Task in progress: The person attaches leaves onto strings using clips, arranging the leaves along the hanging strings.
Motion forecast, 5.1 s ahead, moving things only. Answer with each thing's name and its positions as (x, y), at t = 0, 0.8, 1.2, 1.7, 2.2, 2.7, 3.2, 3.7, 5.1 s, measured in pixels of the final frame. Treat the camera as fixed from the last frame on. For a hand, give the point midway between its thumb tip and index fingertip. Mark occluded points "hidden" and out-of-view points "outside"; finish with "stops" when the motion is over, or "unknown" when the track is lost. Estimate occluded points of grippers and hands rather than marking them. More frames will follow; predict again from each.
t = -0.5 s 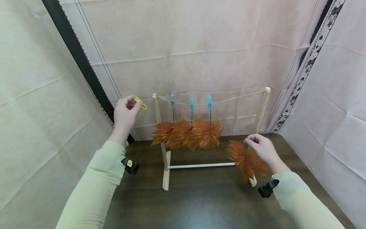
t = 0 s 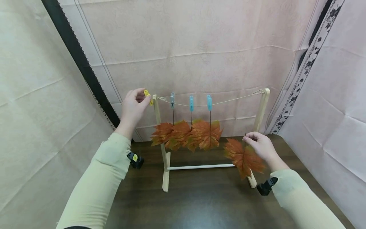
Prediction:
yellow clothespin: (148, 96) (153, 87) (165, 86) (184, 88) (203, 90) (217, 93) (225, 95) (227, 95) (229, 97)
orange maple leaf: (243, 158) (243, 156) (241, 154) (240, 150) (238, 148) (237, 145) (237, 139) (230, 136) (226, 132)
left hand: (147, 93) (151, 82) (164, 83) (182, 85) (202, 87) (216, 90) (223, 91) (226, 89) (228, 91)
right hand: (243, 138) (242, 135) (240, 133) (239, 129) (236, 128) (234, 124) (234, 117) (227, 114) (226, 111)

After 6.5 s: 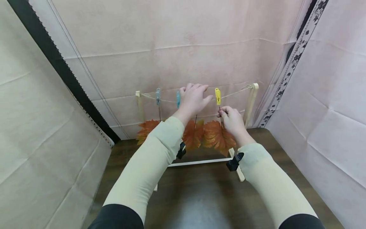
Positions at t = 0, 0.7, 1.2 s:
left hand: (210, 92) (191, 85) (156, 87)
right hand: (219, 111) (219, 110) (229, 114)

